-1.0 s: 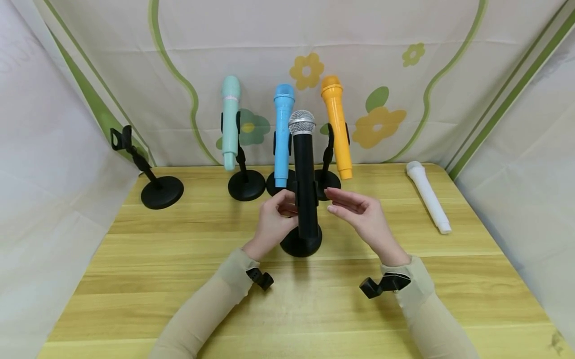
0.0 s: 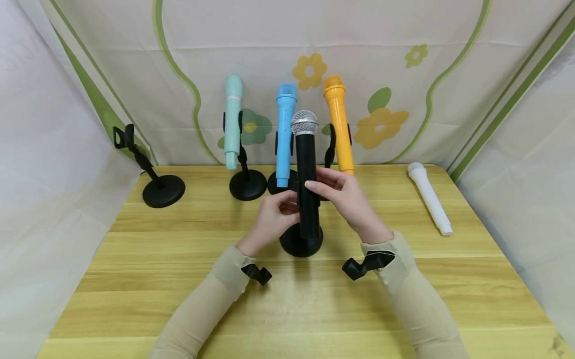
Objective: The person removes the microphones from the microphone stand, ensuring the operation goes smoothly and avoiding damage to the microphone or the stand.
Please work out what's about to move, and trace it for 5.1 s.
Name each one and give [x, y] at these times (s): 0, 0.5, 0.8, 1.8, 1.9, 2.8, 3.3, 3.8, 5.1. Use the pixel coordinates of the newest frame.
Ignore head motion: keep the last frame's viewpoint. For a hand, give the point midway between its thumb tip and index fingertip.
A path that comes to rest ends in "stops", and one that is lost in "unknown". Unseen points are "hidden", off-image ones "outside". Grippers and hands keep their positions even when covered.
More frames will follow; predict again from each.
black microphone with silver head: [307, 175] [307, 175] [307, 175] [306, 174] [306, 174] [305, 172] [306, 169] [306, 165] [305, 152]
right hand: [308, 174] [307, 172] [306, 171] [307, 167] [307, 167] [306, 163] [307, 159] [307, 154] [306, 138]

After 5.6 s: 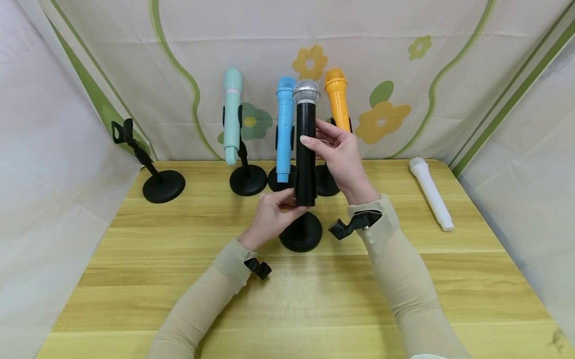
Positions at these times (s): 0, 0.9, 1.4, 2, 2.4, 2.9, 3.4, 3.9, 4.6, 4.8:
right hand: [307, 127] [309, 123] [309, 129] [304, 152] [307, 156] [305, 159] [305, 157] [304, 154] [306, 147] [306, 145]

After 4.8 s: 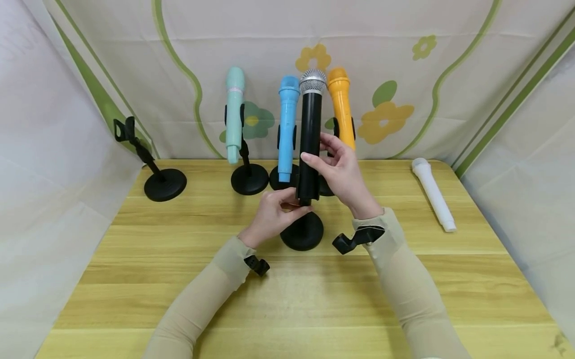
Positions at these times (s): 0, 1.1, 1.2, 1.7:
black microphone with silver head: [311, 135] [310, 122] [311, 123] [310, 118]
right hand: [308, 144] [307, 131] [308, 131] [308, 125]

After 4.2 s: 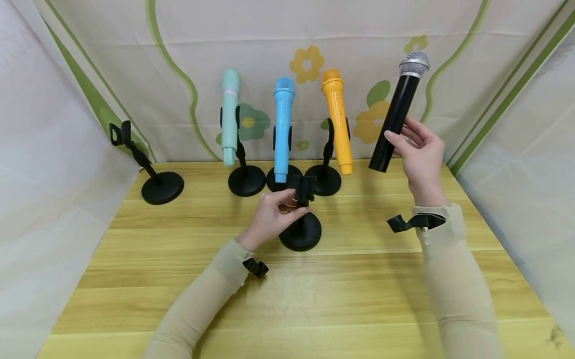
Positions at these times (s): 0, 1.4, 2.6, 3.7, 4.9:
black microphone with silver head: [398, 112] [409, 180] [411, 194] [407, 190] [407, 190]
black microphone stand: [302, 215] [302, 216] [302, 216] [301, 215] [271, 212]
left hand: [308, 205] [309, 205] [307, 205] [308, 204] [273, 203]
right hand: [397, 123] [413, 181] [414, 194] [413, 181] [377, 188]

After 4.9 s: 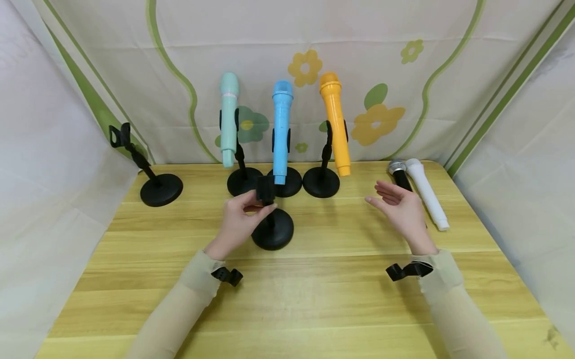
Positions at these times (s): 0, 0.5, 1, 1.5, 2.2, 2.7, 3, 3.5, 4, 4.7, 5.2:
black microphone stand: [270, 213] [229, 202] [199, 184] [190, 174] stops
mint green microphone: [228, 119] [228, 119] [228, 119] [228, 119] [228, 119] [228, 119] [228, 119] [228, 119] [228, 120] [219, 124] [223, 138]
black microphone stand: [242, 165] [242, 165] [242, 165] [242, 165] [242, 165] [242, 165] [242, 165] [242, 165] [241, 166] [239, 172] [242, 183]
left hand: [272, 204] [226, 190] [195, 169] [185, 158] [175, 148] [185, 157] [204, 165] [236, 161] [238, 164] [230, 168] [239, 172]
right hand: [374, 189] [367, 192] [362, 194] [360, 196] [359, 197] [357, 192] [356, 189] [353, 177] [322, 164] [296, 162] [294, 166]

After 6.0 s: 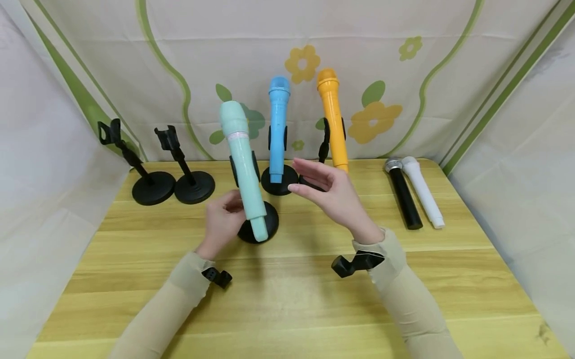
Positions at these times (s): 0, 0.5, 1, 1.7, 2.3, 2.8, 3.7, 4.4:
mint green microphone: [245, 171] [284, 181] [304, 182] [301, 180] [301, 179] [302, 172] [300, 157] [300, 155]
black microphone stand: [253, 208] [280, 221] [298, 225] stops
left hand: [250, 201] [283, 211] [300, 211] stops
right hand: [293, 173] [303, 170] [312, 169] [304, 162] [300, 160] [299, 154] [300, 138] [299, 138]

